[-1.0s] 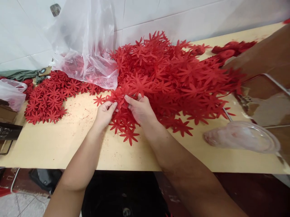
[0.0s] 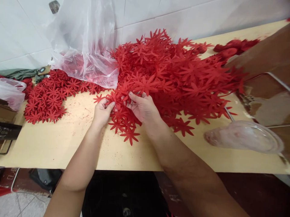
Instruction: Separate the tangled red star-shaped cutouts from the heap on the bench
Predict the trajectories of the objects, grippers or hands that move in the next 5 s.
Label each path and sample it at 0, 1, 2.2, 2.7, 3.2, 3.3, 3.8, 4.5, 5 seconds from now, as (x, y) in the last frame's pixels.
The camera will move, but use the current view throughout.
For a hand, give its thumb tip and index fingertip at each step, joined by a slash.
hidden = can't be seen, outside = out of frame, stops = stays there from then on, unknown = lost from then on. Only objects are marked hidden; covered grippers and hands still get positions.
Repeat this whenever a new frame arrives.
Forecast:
left hand: (119, 101)/(114, 103) (117, 102)/(114, 105) (113, 98)/(111, 103) (114, 99)/(110, 97) (112, 99)/(108, 96) (112, 99)/(107, 96) (117, 101)/(112, 99) (108, 97)/(106, 95) (113, 98)/(112, 100)
right hand: (127, 92)/(132, 93) (131, 90)/(138, 90) (127, 95)/(132, 93) (124, 97)/(129, 95) (126, 94)/(131, 92) (126, 94)/(131, 93) (119, 100)/(119, 99) (124, 97)/(128, 95) (120, 99)/(125, 97)

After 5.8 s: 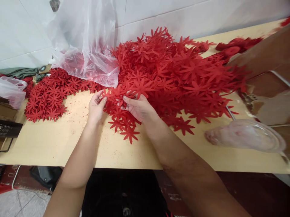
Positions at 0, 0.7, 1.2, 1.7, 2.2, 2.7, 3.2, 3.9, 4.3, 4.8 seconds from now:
left hand: (108, 95)/(105, 91) (102, 92)/(100, 95) (116, 100)/(117, 95) (101, 93)/(98, 92) (120, 100)/(118, 100) (104, 93)/(103, 94) (117, 98)/(114, 99) (107, 94)/(106, 99) (113, 96)/(111, 101) (115, 96)/(111, 102)
right hand: (121, 97)/(125, 97) (120, 99)/(124, 98) (111, 114)/(110, 115) (113, 105)/(116, 106) (115, 100)/(117, 108) (117, 96)/(128, 106) (117, 97)/(123, 107) (116, 101)/(120, 100) (116, 101)/(116, 101) (115, 103)/(116, 101)

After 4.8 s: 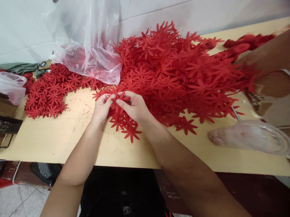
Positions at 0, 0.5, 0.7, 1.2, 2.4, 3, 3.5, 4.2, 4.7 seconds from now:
left hand: (116, 93)/(113, 99) (116, 94)/(110, 100) (117, 94)/(112, 101) (115, 94)/(112, 96) (113, 91)/(108, 100) (119, 96)/(117, 90) (101, 89)/(103, 87) (115, 95)/(113, 97) (118, 95)/(114, 102)
right hand: (116, 100)/(117, 99) (114, 102)/(117, 101) (116, 99)/(121, 99) (132, 87)/(135, 89) (131, 87)/(135, 91) (117, 97)/(122, 101) (121, 94)/(126, 97) (114, 101)/(117, 92) (115, 100)/(119, 95)

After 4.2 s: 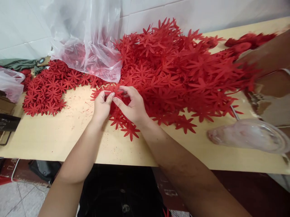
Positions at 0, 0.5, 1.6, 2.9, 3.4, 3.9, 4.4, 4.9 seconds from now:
tangled bunch of red star-shaped cutouts: (116, 93) (117, 94) (124, 92) (120, 91) (119, 91) (120, 92) (119, 92) (117, 92)
left hand: (115, 92)/(113, 95) (118, 92)/(114, 99) (118, 92)/(115, 96) (118, 92)/(115, 94) (117, 91)/(114, 92) (112, 90)/(109, 87) (119, 93)/(115, 95) (114, 91)/(110, 92)
right hand: (114, 99)/(117, 90) (115, 98)/(119, 93) (135, 82)/(137, 92) (123, 92)/(124, 95) (118, 95)/(123, 97) (128, 92)/(130, 92) (121, 95)/(123, 98) (128, 89)/(132, 75)

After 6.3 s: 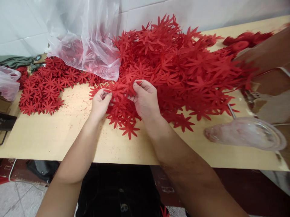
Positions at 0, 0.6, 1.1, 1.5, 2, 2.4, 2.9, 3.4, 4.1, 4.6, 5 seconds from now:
left hand: (113, 92)/(111, 94) (107, 87)/(106, 91) (112, 87)/(109, 91) (114, 90)/(110, 89) (118, 91)/(115, 91) (113, 89)/(109, 90) (118, 90)/(117, 92) (117, 90)/(114, 93) (115, 89)/(112, 91) (116, 89)/(113, 92) (111, 87)/(111, 89)
right hand: (132, 81)/(132, 86) (128, 84)/(132, 85) (124, 84)/(127, 93) (122, 87)/(126, 92) (119, 90)/(120, 96) (120, 91)/(124, 99) (118, 92)/(120, 101) (119, 91)/(118, 96) (123, 88)/(124, 90) (127, 85)/(130, 90) (128, 87)/(130, 75)

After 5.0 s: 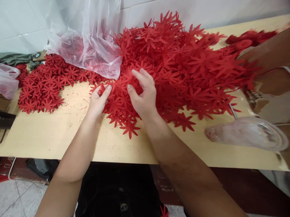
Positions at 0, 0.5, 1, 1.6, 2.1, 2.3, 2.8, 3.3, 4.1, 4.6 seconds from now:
tangled bunch of red star-shaped cutouts: (117, 90) (112, 90) (111, 90) (114, 89) (116, 88) (118, 90) (118, 89) (112, 91) (111, 94) (120, 94)
left hand: (112, 85)/(112, 87) (114, 88)/(114, 92) (113, 90)/(111, 99) (112, 86)/(115, 101) (114, 88)/(116, 89) (121, 93)/(120, 92) (119, 92)/(119, 92) (114, 91)/(113, 93) (104, 91)/(101, 88) (122, 97)/(123, 96)
right hand: (129, 85)/(131, 74) (113, 97)/(115, 87) (114, 97)/(113, 88) (116, 93)/(117, 93) (117, 90)/(121, 93) (121, 86)/(127, 98) (118, 89)/(126, 98) (113, 95)/(122, 99) (116, 99)/(122, 88) (121, 103)/(122, 88)

